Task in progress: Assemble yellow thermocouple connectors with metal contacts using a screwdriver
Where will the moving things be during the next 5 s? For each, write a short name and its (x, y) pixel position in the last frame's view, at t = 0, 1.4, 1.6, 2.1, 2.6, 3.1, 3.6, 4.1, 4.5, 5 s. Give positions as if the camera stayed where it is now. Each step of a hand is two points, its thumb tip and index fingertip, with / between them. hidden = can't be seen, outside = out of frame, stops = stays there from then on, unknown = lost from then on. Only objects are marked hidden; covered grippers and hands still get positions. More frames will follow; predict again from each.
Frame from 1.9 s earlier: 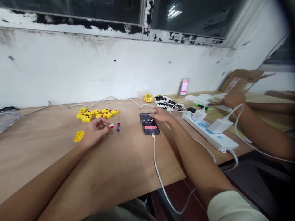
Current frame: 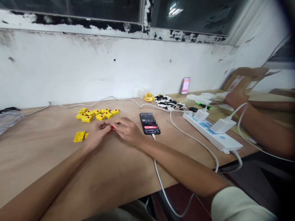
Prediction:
small white switch module: (112, 128) (110, 127) (112, 127) (108, 127) (111, 128) (111, 129) (113, 124) (107, 128) (110, 134) (113, 140)
left hand: (114, 127)/(114, 126) (113, 126)/(112, 125) (112, 127)/(112, 125) (111, 127)/(109, 125) (112, 126)/(110, 128) (113, 131)/(111, 128) (111, 125)/(112, 123) (113, 133)/(108, 126) (111, 136)/(112, 133) (109, 143)/(114, 139)
right hand: (114, 128)/(107, 126) (114, 128)/(108, 126) (114, 128)/(108, 126) (113, 127)/(105, 127) (115, 128)/(107, 127) (116, 130)/(106, 126) (116, 125)/(111, 121) (118, 125)/(115, 123) (122, 129)/(114, 131) (121, 122)/(121, 115)

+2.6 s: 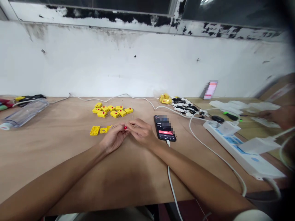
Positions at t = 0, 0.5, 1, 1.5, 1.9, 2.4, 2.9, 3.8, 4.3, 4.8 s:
purple-handled screwdriver: hidden (129, 116) (129, 116) (129, 116) (131, 126) (135, 115) (132, 121) (130, 122) (132, 121) (122, 123)
small white switch module: (126, 128) (126, 128) (129, 123) (122, 127) (124, 133) (125, 139) (126, 140) (124, 141) (124, 141) (123, 138)
left hand: (127, 126)/(125, 127) (127, 130)/(126, 127) (127, 125)/(128, 123) (128, 133)/(124, 125) (125, 136)/(126, 132) (121, 141)/(127, 138) (123, 142)/(128, 141) (123, 144)/(125, 143) stops
right hand: (130, 128)/(122, 126) (130, 130)/(123, 126) (131, 125)/(127, 121) (133, 125)/(131, 123) (135, 129)/(127, 129) (137, 123)/(137, 116) (133, 128)/(133, 125) (127, 128)/(126, 124) (129, 127)/(131, 124) (122, 133)/(120, 128)

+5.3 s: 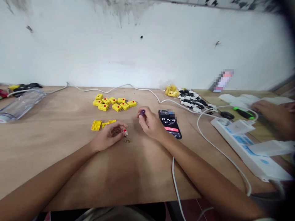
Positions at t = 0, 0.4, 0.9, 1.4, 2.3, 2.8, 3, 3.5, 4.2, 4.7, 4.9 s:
purple-handled screwdriver: (142, 114) (136, 124) (137, 127) stops
small white switch module: (125, 133) (124, 128) (122, 124) stops
small brass contacts: (127, 141) (127, 141) (127, 141) (127, 141) (127, 141) (127, 141) (127, 141) (127, 141) (127, 141) (128, 132) (128, 128)
tiny black spring: hidden (106, 145) (106, 145) (106, 145) (98, 146) (121, 128) (119, 123) hidden hidden hidden hidden
left hand: (127, 133)/(128, 129) (126, 128)/(125, 126) (120, 124)/(120, 124) (121, 119)/(123, 118) (101, 147)/(102, 151) (123, 129)/(123, 133) (119, 124)/(121, 126) (115, 128)/(117, 115) (119, 140)/(123, 130) (125, 131)/(127, 132) (127, 127)/(127, 127)
right hand: (140, 118)/(136, 114) (140, 126)/(134, 126) (140, 126)/(134, 125) (129, 129)/(129, 129) (127, 121)/(123, 122) (132, 126)/(129, 127) (133, 124)/(129, 124) (138, 125)/(132, 123) (141, 127)/(131, 125) (132, 135)/(129, 132) (128, 133)/(126, 126)

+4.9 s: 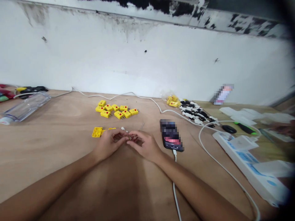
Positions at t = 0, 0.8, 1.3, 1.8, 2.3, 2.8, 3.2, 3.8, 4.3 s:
small brass contacts: (129, 138) (127, 133) (126, 130) (123, 131) hidden hidden hidden hidden hidden
left hand: (128, 137)/(128, 137) (123, 135)/(125, 133) (120, 133)/(122, 134) (121, 132)/(123, 132) (117, 134)/(119, 126) (126, 137)/(128, 127) (111, 136)/(116, 122) (101, 129)/(105, 120) (103, 117)/(110, 111)
right hand: (128, 143)/(127, 135) (130, 136)/(130, 134) (129, 132)/(128, 131) (123, 132)/(125, 133) (130, 131)/(129, 131) (129, 129)/(126, 132) (130, 128)/(127, 131) (128, 136)/(128, 136) (144, 127)/(139, 125)

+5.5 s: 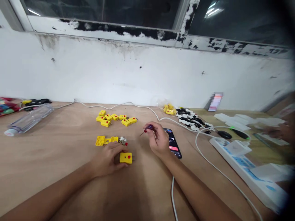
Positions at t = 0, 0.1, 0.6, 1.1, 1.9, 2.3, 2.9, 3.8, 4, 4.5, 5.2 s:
purple-handled screwdriver: (147, 129) (145, 131) (142, 131) (143, 135) (135, 143) (136, 137) (136, 139) (124, 150) (120, 146) (120, 150) (120, 145)
left hand: (126, 164)/(128, 153) (126, 167)/(129, 153) (105, 125)/(106, 115) (116, 120)/(106, 115) (119, 154)/(125, 145) (123, 163)/(129, 154) (122, 166)/(128, 156) (125, 167)/(130, 156) stops
right hand: (147, 131)/(144, 125) (145, 132)/(143, 126) (141, 134)/(139, 128) (141, 136)/(142, 132) (133, 144)/(132, 139) (135, 137)/(135, 133) (135, 138)/(134, 132) (121, 143)/(136, 147) (115, 133)/(122, 146) (111, 135)/(125, 146) (126, 149)/(121, 133)

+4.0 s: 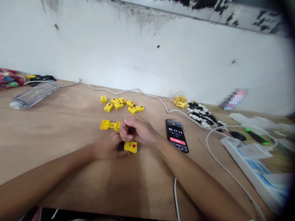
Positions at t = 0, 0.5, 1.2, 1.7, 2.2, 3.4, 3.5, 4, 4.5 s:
purple-handled screwdriver: (129, 133) (129, 137) (129, 132) (133, 135) (138, 132) (137, 132) (137, 133) (136, 138) (137, 132)
left hand: (129, 152)/(131, 144) (129, 152)/(132, 145) (131, 153)/(134, 144) (134, 144)/(135, 149) (134, 145)/(133, 146) stops
right hand: (125, 118)/(131, 132) (121, 119)/(135, 133) (136, 137)/(131, 118) (127, 135)/(122, 116) (131, 131)/(147, 136) (132, 130)/(145, 139) (133, 133)/(144, 141) (139, 138)/(141, 148) (137, 132)/(143, 139)

